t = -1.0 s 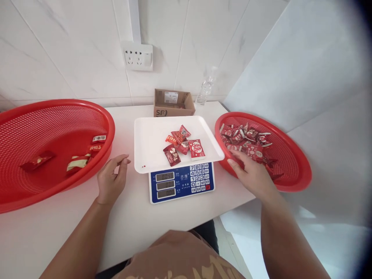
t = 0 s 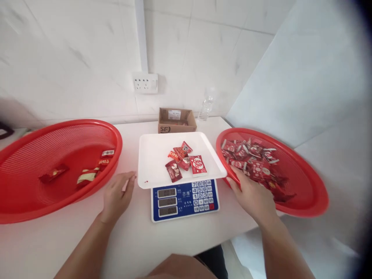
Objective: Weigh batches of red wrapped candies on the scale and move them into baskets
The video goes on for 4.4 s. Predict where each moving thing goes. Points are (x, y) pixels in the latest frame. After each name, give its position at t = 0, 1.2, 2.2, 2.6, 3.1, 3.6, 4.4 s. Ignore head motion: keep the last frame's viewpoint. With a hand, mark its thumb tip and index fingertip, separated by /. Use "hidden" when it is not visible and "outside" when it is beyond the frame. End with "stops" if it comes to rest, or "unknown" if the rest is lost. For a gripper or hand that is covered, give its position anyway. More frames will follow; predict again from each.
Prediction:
small orange candy: (173, 156) (173, 156) (176, 154) (201, 184) (196, 199) (170, 195) (162, 189)
red basket full of candies: (270, 171) (276, 173) (281, 174) stops
left hand: (132, 178)/(136, 174) (148, 158)/(149, 151) (182, 157)/(175, 158) (212, 192)/(197, 184) (207, 210)/(185, 214) (175, 193)/(166, 211) (166, 188)/(164, 205)
right hand: (232, 177)/(233, 167) (232, 178)/(231, 167) (233, 178)/(232, 165) (218, 190)/(207, 191) (195, 202)/(204, 217) (203, 168)/(199, 168) (203, 162)/(197, 158)

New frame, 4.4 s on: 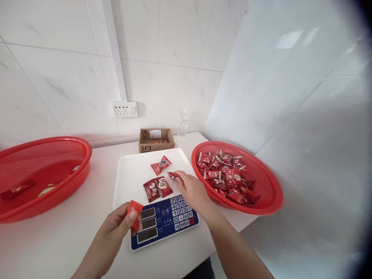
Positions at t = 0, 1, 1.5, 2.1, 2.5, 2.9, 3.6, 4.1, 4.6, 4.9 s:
small orange candy: (134, 211) (127, 210) (128, 210) (133, 187) (151, 175) (149, 176) stops
red polka-dot candy packet: (174, 176) (181, 171) (184, 168) (171, 181) stops
red basket full of candies: (236, 177) (236, 177) (236, 177) (236, 177) (235, 180) (237, 180) (236, 180) (232, 179) (228, 178) (227, 177)
left hand: (137, 209)/(137, 228) (130, 207)/(133, 213) (129, 201)/(133, 203) (131, 187)/(130, 180) (147, 171)/(147, 166) (170, 172)/(170, 161) (159, 178)/(160, 165) (85, 214)/(88, 214) (102, 208)/(104, 208) (104, 210)/(105, 210)
right hand: (177, 178)/(173, 174) (212, 176)/(213, 173) (188, 166)/(186, 168) (206, 184)/(204, 178) (205, 187)/(205, 180) stops

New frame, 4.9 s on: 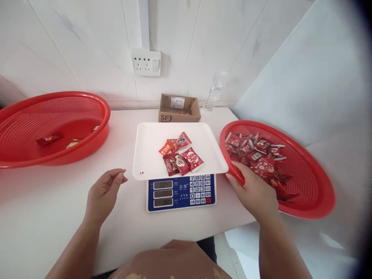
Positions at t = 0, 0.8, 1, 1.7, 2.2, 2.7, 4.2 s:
red polka-dot candy packet: (192, 159) (192, 159) (192, 159) (190, 158) (193, 156) (180, 180) (148, 165)
red candy with white end: hidden hidden hidden (201, 154) (202, 154) (175, 161) (204, 165)
left hand: (122, 174)/(123, 173) (125, 173)/(125, 173) (124, 174)/(126, 173) (124, 174)/(126, 173) (118, 177)/(119, 174) (182, 183)/(176, 168) (149, 165)/(145, 163)

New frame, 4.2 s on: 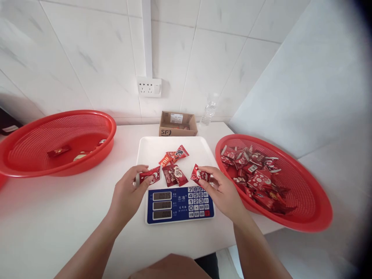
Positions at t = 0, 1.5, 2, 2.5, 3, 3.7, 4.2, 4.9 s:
dark red candy with white circle: (179, 175) (179, 175) (179, 175) (179, 175) (179, 175) (186, 171) (181, 155) (109, 128)
red polka-dot candy packet: (149, 176) (158, 174) (158, 174) (158, 174) (158, 174) hidden hidden (96, 151)
red candy with white end: (201, 176) (223, 172) hidden hidden hidden hidden hidden hidden
red plastic basket: hidden (17, 160) (17, 160) (37, 153) (76, 146) (89, 142) stops
left hand: (151, 175)/(146, 174) (130, 184)/(132, 177) unknown
right hand: (200, 178)/(197, 169) (225, 177)/(222, 168) (234, 177)/(234, 166) (234, 178)/(232, 168) (233, 179)/(231, 169) stops

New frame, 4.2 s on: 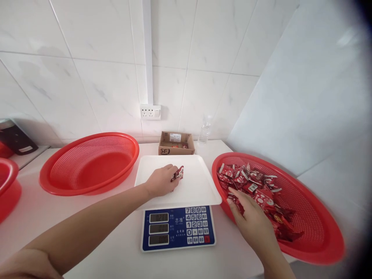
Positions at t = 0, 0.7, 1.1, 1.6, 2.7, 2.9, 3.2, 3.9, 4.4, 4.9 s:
dark red candy with white circle: (178, 174) (114, 148) (109, 158) stops
red polka-dot candy packet: hidden (100, 170) (92, 180) stops
large red candy packet: hidden hidden hidden hidden hidden hidden (239, 183) (196, 172) (189, 168) (194, 184)
red and white candy packet: hidden hidden hidden hidden hidden hidden hidden (199, 185) (175, 181) (175, 181)
left hand: (180, 177)/(176, 178) (118, 149)/(111, 141) unknown
right hand: (230, 199)/(228, 189) (229, 199)/(228, 189) (229, 203)/(220, 191) (225, 191)/(223, 184) (243, 218)/(230, 203) (235, 205)/(232, 199) (236, 188)/(237, 183) (189, 178)/(194, 170) (184, 171)/(187, 166) (191, 188)/(193, 181)

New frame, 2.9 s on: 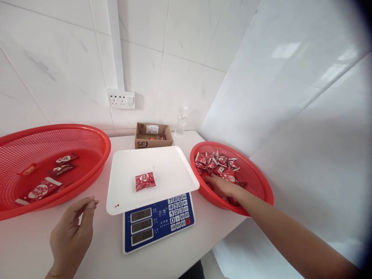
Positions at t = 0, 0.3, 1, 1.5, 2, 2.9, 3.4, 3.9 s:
dark red candy packet: hidden hidden (162, 186) (162, 186) (162, 186) (160, 187) (152, 194) (152, 194)
large red candy packet: hidden (211, 169) (176, 164) (169, 161) (175, 176) (169, 174) stops
red and white candy packet: hidden hidden (180, 176) (155, 176) stops
right hand: (209, 187)/(206, 183) (210, 173)/(210, 168) (171, 170)/(175, 162) (165, 165)/(168, 159) (173, 180)/(174, 173) (165, 192)/(163, 183) (178, 189)/(176, 178) (202, 190)/(202, 180)

